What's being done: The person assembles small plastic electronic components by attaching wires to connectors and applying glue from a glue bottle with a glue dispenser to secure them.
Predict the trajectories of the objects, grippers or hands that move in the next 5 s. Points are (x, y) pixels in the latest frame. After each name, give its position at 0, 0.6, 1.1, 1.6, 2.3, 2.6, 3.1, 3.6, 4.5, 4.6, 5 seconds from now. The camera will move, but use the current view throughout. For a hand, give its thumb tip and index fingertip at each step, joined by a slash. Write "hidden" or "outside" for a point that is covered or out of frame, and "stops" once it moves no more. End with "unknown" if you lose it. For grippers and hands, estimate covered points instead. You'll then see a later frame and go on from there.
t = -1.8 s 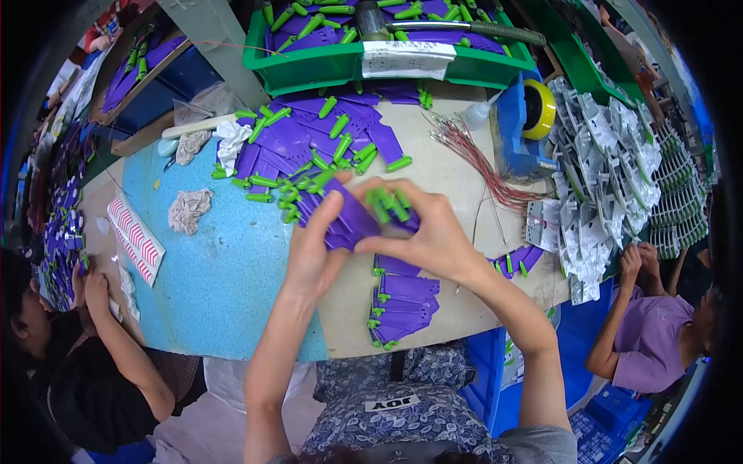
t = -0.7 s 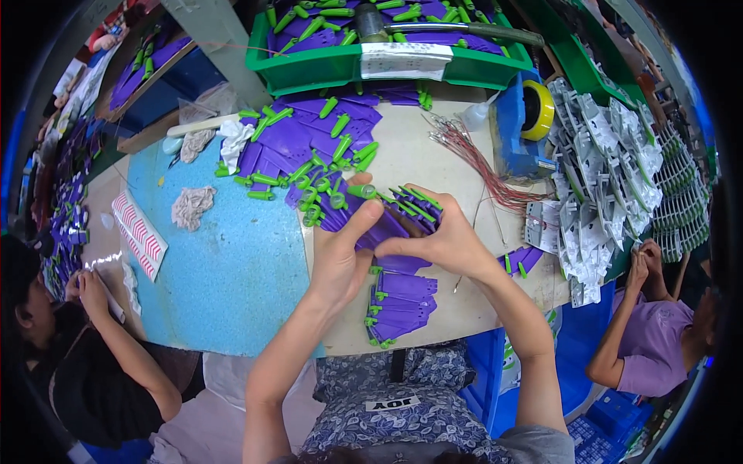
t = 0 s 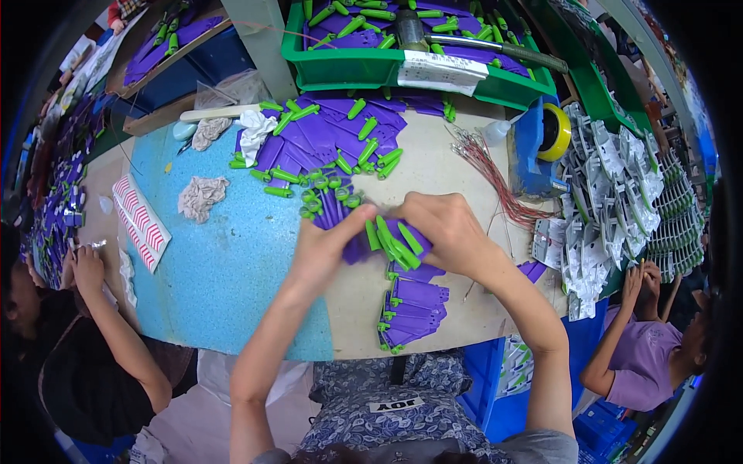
bunch of purple wings with green tips: (342, 215) (317, 168) (454, 224) (406, 234) (427, 253) (427, 256) (434, 266) (431, 284) (441, 271) (437, 281) (437, 281)
bunch of purple wings with green tips: (404, 240) (429, 159) (535, 217) (464, 246) (511, 256) (515, 246) stops
left hand: (365, 212)/(363, 206) (354, 183)/(335, 169) (432, 211)/(462, 195) (426, 247)/(434, 204) (432, 228)/(441, 230) (445, 263)/(484, 288) (421, 237)/(432, 230) (419, 228)/(428, 210) (446, 323)/(446, 273) (431, 247)/(429, 212) (425, 241)/(433, 231)
right hand: (400, 234)/(402, 211) (403, 164)/(429, 159) (502, 212)/(503, 214) (432, 265)/(429, 249) (525, 258)/(517, 230) (440, 238)/(427, 222) (476, 300)/(472, 291) (475, 305)/(471, 294) (446, 218)/(449, 212) (480, 217)/(475, 211) (511, 226)/(514, 214)

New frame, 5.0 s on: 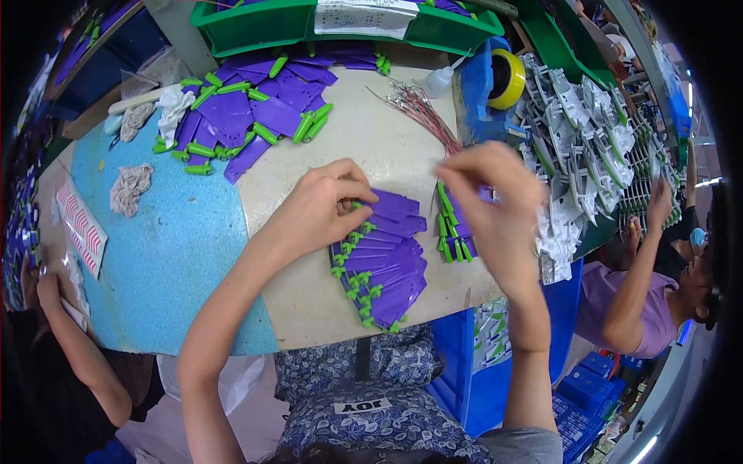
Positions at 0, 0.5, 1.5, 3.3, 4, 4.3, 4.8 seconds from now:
purple wing with green tip: (389, 205) (382, 167) (383, 164) (383, 150) (367, 153) (359, 134) (359, 134)
purple wing with green tip: hidden hidden hidden hidden (388, 224) (394, 224) (380, 185)
left hand: (366, 207)/(375, 196) (374, 200)/(371, 146) (369, 194)/(364, 159) (366, 192)/(392, 130) (364, 188)/(369, 165) (367, 240)/(378, 215) (358, 198)/(363, 179)
right hand: (463, 176)/(466, 161) (378, 182)/(377, 174) (382, 175)/(380, 166) (503, 150)/(501, 161) (393, 138)/(396, 130) (405, 132)/(405, 118) (383, 92)/(389, 91)

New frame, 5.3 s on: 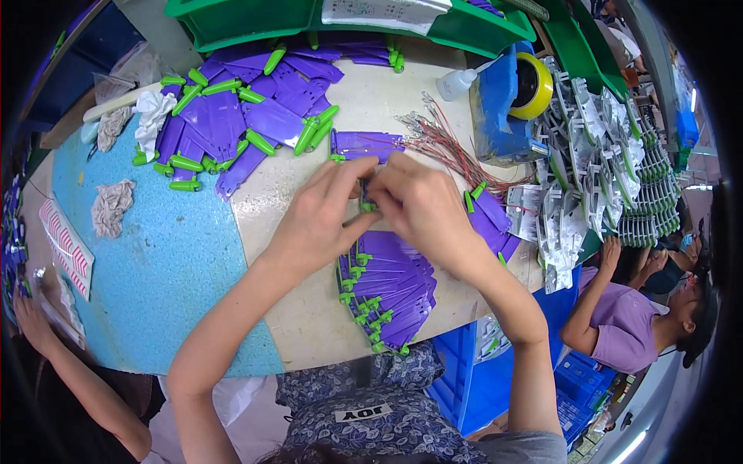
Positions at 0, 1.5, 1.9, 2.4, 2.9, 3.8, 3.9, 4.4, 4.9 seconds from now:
purple wing with green tip: (369, 197) (380, 195) (375, 185) (381, 177) (381, 174) (380, 167) stops
left hand: (368, 216)/(372, 164) (367, 212)/(363, 188) (371, 212)/(355, 188) (365, 216)/(352, 192) (366, 217)/(347, 197) (363, 218)/(340, 194) (362, 217)/(342, 195) (366, 212)/(388, 155) (365, 210)/(383, 156)
right hand: (384, 195)/(390, 185) (374, 198)/(375, 185) (374, 206)/(369, 198) (404, 168)/(407, 166) (400, 173)/(401, 170) (533, 138)/(524, 143) (532, 143)/(526, 153) (531, 157)/(530, 169) (521, 138)/(519, 157)

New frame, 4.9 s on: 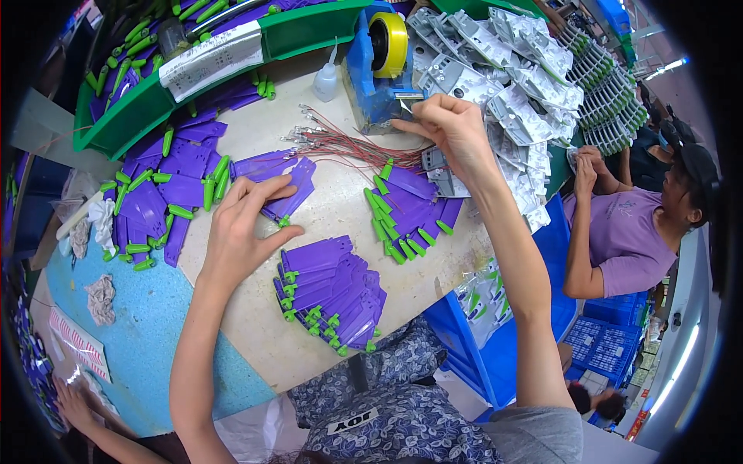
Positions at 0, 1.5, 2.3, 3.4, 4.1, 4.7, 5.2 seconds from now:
purple wing with green tip: (290, 190) (285, 187) (293, 190) (293, 194) (271, 176) stops
purple wing with green tip: hidden hidden hidden (325, 255) (312, 236) (308, 210) (288, 213)
left hand: (296, 230)/(287, 178) (291, 226)/(282, 210) (296, 236)/(284, 218) (295, 232)/(292, 203) (302, 262)/(301, 248) (292, 207)/(290, 173) (293, 234)/(276, 193)
right hand: (418, 100)/(422, 119) (322, 192)/(297, 211) (302, 204)/(300, 206) (318, 171)/(316, 156) (314, 130)/(314, 126) (307, 130)/(305, 124) (296, 212)/(297, 203)

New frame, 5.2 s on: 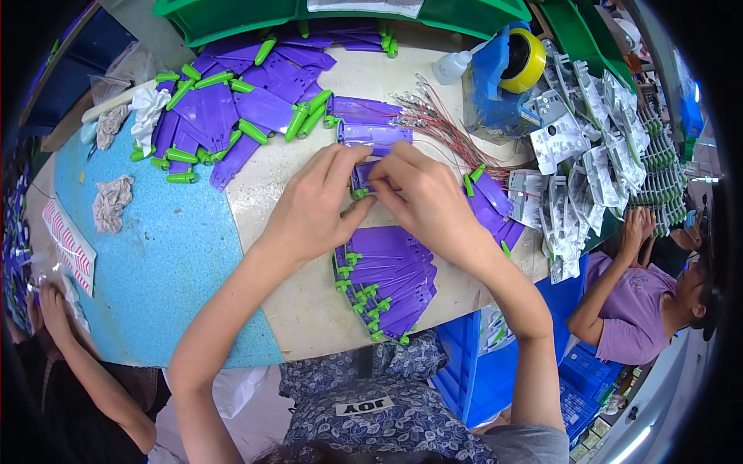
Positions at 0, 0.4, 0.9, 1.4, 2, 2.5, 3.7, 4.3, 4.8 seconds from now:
purple wing with green tip: (365, 177) (374, 180) (395, 163) (393, 168) (396, 161) (384, 137) stops
purple wing with green tip: hidden hidden hidden hidden hidden (388, 233) (388, 178) (384, 180) (394, 170)
left hand: (362, 201)/(365, 153) (372, 209)/(370, 163) (376, 213)/(373, 187) (375, 208)/(398, 146) (374, 202)/(388, 160) (365, 252)/(382, 240) (373, 220)/(361, 200) (375, 219)/(402, 163) (380, 214)/(399, 148)
right hand: (380, 180)/(384, 172) (376, 200)/(373, 194) (405, 172)/(411, 172) (542, 104)/(529, 115) (392, 193)/(381, 178) (433, 78)/(438, 80) (400, 177)/(409, 179) (532, 115)/(519, 117) (397, 202)/(382, 192)

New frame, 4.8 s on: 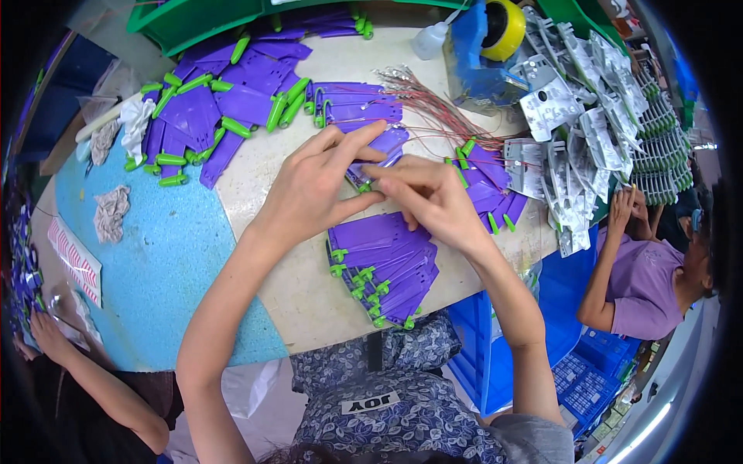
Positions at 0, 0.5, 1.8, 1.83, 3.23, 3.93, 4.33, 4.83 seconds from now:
purple wing with green tip: (381, 152) (352, 132) (352, 132) (352, 132) (352, 132) hidden hidden hidden
purple wing with green tip: hidden (377, 162) (383, 161) (386, 159) (388, 156) (366, 125) stops
purple wing with green tip: hidden hidden hidden hidden hidden (388, 203) (359, 176) (374, 155)
left hand: (371, 197)/(380, 127) (365, 184)/(373, 161) (373, 206)/(360, 185) (373, 207)/(362, 186) (376, 201)/(384, 147) (369, 173)/(364, 149) (362, 195)/(360, 154) (365, 202)/(356, 171)
right hand: (385, 182)/(369, 174) (382, 104)/(377, 91) (396, 169)/(401, 168) (399, 169)/(404, 167) (386, 187)/(375, 181) (469, 128)/(467, 109) (373, 173)/(379, 164) (385, 168)/(386, 166)

